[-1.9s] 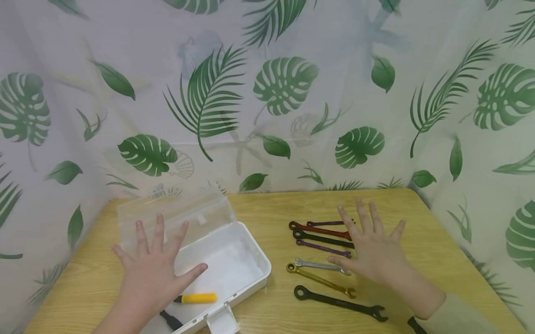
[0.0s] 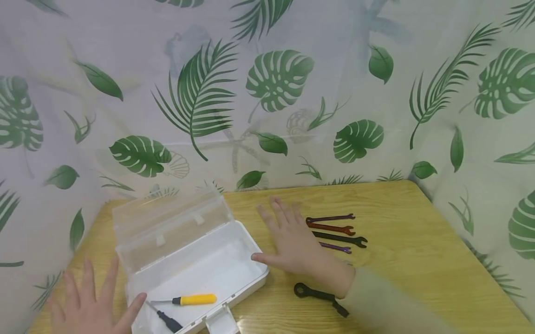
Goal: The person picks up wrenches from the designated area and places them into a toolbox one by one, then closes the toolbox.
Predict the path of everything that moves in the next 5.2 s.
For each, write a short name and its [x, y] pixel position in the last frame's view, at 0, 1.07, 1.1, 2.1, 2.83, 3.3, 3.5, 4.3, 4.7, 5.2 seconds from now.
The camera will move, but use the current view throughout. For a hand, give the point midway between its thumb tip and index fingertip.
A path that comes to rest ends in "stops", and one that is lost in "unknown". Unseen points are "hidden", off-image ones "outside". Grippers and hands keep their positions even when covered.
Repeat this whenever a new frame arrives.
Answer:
white toolbox with clear lid: [194, 262] [192, 264] [191, 264] [203, 255] [213, 248] [220, 246] stops
left hand: [151, 262] [166, 283] [166, 283] [175, 262] [187, 246] [194, 244] [195, 243] [195, 255] unknown
right hand: [264, 224] [251, 240] [251, 240] [260, 245] [269, 246] [276, 245] [278, 245] [279, 245] [280, 244] [293, 225]

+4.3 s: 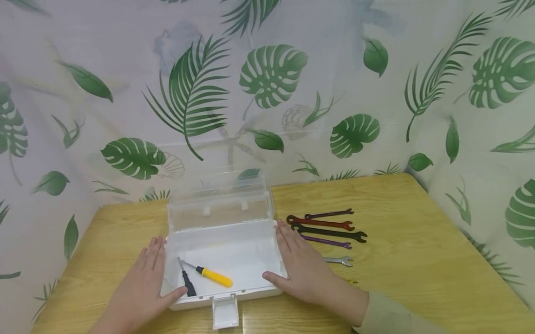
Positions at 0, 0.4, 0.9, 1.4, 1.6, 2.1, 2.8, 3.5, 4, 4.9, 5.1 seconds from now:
small dark purple wrench: [329, 214] [329, 214] [329, 214] [329, 214] [329, 214] [329, 214] [329, 214] [327, 214] [326, 214] [322, 210] [317, 206]
right hand: [278, 243] [279, 242] [292, 223] [310, 206] [317, 202] [330, 193] [334, 199] [331, 208] [331, 210] [328, 208] [325, 205]

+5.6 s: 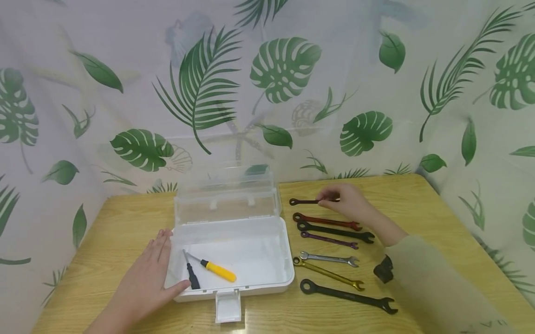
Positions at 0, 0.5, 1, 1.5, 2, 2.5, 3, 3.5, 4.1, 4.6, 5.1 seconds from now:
small dark purple wrench: [314, 201] [296, 203] [268, 211] [248, 219] [232, 228] [231, 231] [232, 233] stops
right hand: [322, 200] [306, 201] [282, 208] [262, 215] [248, 223] [246, 225] [246, 226] [246, 225] [265, 209] [292, 198] [313, 198]

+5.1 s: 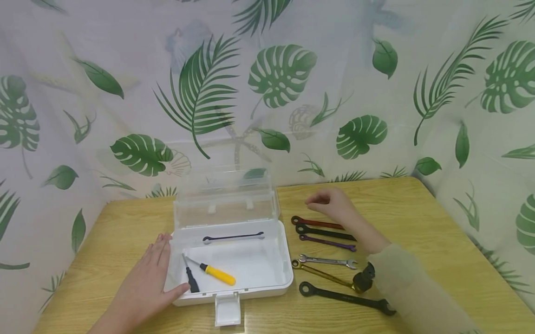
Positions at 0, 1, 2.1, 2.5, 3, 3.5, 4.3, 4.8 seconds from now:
red wrench: [324, 224] [324, 224] [320, 223] [320, 222] [319, 223] [310, 210] [288, 198] [263, 207]
right hand: [311, 200] [326, 212] [325, 221] [326, 221] [325, 218] [317, 207] [299, 196] [276, 204]

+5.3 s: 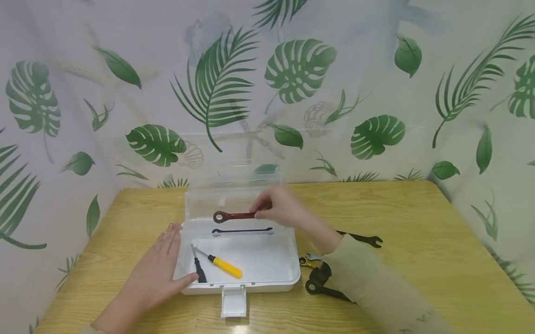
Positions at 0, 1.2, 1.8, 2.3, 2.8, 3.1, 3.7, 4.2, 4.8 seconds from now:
red wrench: [250, 215] [239, 226] stops
right hand: [264, 211] [250, 219] [252, 214] [266, 207] [286, 201] [304, 200] [325, 209] [334, 214] [336, 223]

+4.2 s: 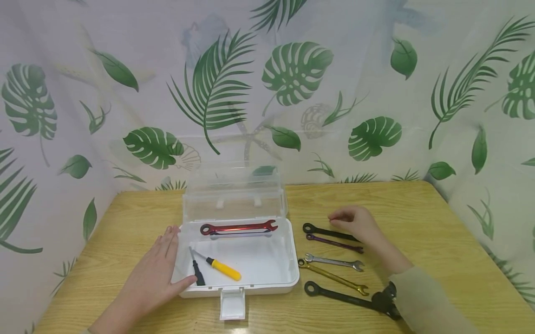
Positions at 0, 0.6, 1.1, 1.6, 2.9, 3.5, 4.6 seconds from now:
black wrench: [341, 236] [341, 236] [335, 233] [335, 232] [333, 228] [334, 210] [299, 202]
right hand: [332, 216] [335, 224] [335, 229] [335, 229] [333, 223] [334, 207] [304, 200]

